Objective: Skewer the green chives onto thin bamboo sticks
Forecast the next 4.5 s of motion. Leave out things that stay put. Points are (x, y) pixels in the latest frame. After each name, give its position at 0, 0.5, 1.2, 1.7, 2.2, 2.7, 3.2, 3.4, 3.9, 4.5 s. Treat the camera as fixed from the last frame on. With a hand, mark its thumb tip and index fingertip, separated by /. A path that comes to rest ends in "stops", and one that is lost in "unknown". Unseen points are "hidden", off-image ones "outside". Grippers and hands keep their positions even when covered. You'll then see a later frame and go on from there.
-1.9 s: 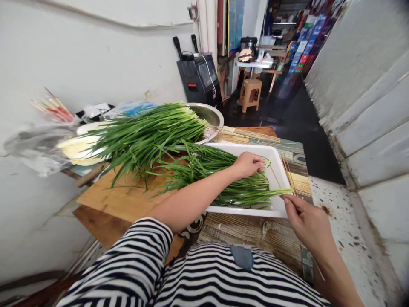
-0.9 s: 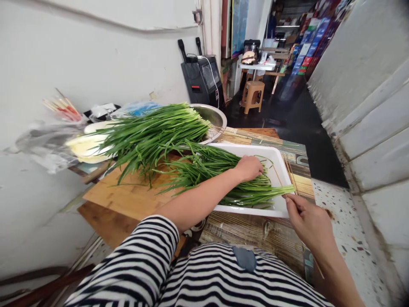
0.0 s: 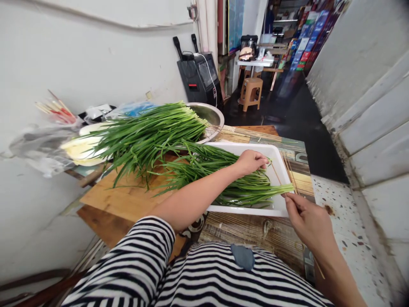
green chive stalk: (267, 160) (267, 160) (267, 161) (268, 162) (280, 181) hidden hidden hidden hidden hidden
left hand: (268, 161)/(269, 165) (266, 161)/(267, 165) (267, 161)/(268, 165) (267, 162)/(269, 164) (274, 176)/(276, 179) (254, 171)/(250, 169) (253, 164)/(249, 165) (247, 165)/(246, 165) (252, 163)/(255, 159) (252, 164)/(251, 163)

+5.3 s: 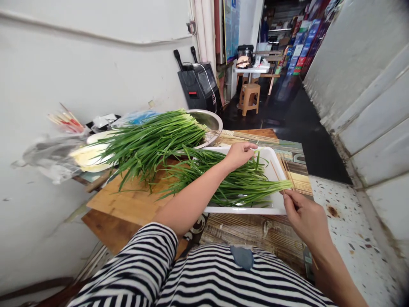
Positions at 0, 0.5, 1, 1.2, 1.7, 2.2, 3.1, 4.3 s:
green chive stalk: (256, 151) (263, 160) (264, 159) (264, 159) (267, 160) (268, 168) hidden hidden
green chive stalk: hidden hidden hidden hidden hidden hidden (243, 161) (267, 159)
left hand: (253, 153)/(258, 149) (262, 159)/(265, 158) (261, 158)/(265, 158) (260, 158)/(266, 158) (262, 160)/(266, 159) (266, 167)/(271, 165) (242, 157)/(241, 159) (263, 160)/(266, 159)

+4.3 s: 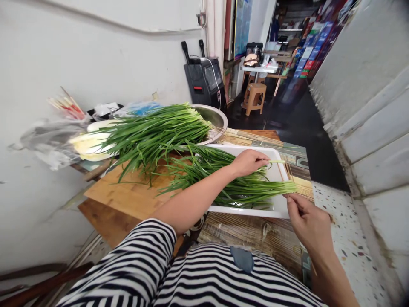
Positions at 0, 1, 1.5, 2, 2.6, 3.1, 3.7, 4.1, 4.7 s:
green chive stalk: (272, 161) (271, 158) (273, 160) (278, 179) hidden hidden hidden hidden hidden
green chive stalk: hidden hidden hidden hidden (259, 166) (270, 160) (270, 163) (279, 177) hidden
left hand: (268, 161)/(270, 161) (267, 159)/(273, 159) (268, 162)/(273, 161) (272, 177)/(276, 180) (251, 171)/(253, 173) (268, 164)/(268, 161) (269, 165)/(269, 161) (274, 175)/(277, 172) (253, 177)/(251, 174)

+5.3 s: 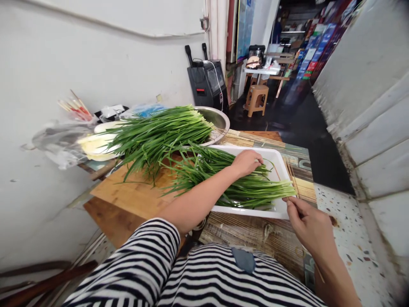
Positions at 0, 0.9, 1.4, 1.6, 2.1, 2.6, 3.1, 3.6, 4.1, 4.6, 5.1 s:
green chive stalk: hidden hidden hidden hidden hidden (268, 171) (272, 159) (274, 161) (282, 180) hidden hidden
green chive stalk: hidden hidden hidden hidden hidden hidden hidden hidden hidden (254, 165) (263, 158)
left hand: (260, 163)/(262, 164) (260, 162)/(265, 165) (262, 166)/(268, 167) (262, 173)/(270, 169) (260, 177)/(266, 172) (264, 169)/(262, 172) (270, 162)/(272, 162) (271, 164)/(273, 164) (272, 178)/(279, 179) (252, 172)/(251, 169) (258, 161)/(260, 161)

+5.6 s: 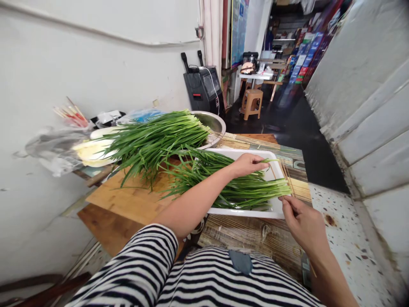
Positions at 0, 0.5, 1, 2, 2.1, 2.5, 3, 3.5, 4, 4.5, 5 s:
left hand: (269, 166)/(268, 170) (265, 160)/(266, 160) (262, 160)/(263, 156) (267, 163)/(267, 161) (267, 163)/(267, 161) (267, 163)/(267, 161) (267, 166)/(268, 162) (266, 167)/(268, 166) unknown

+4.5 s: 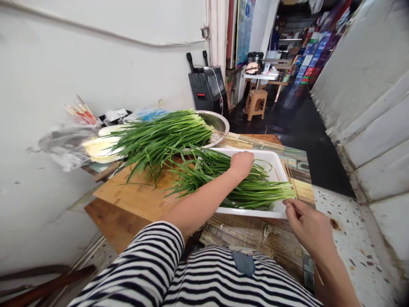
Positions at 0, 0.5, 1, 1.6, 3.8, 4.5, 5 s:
bamboo skewer of green chives: (272, 193) (271, 194) (264, 196) (265, 196) (259, 177) (263, 187) (265, 188)
green chive stalk: hidden hidden hidden hidden hidden (253, 157) (262, 160)
left hand: (248, 159)/(248, 159) (249, 185)/(246, 168) (241, 194)/(239, 170) (246, 168)/(245, 163) (188, 197)/(186, 169) (251, 163)/(248, 165) (260, 167)/(264, 164)
right hand: (289, 204)/(285, 203) (289, 206)/(285, 205) (285, 206)/(281, 206) (285, 206)/(281, 206) (289, 196)/(287, 190) (282, 194)/(277, 192) (283, 198)/(277, 196)

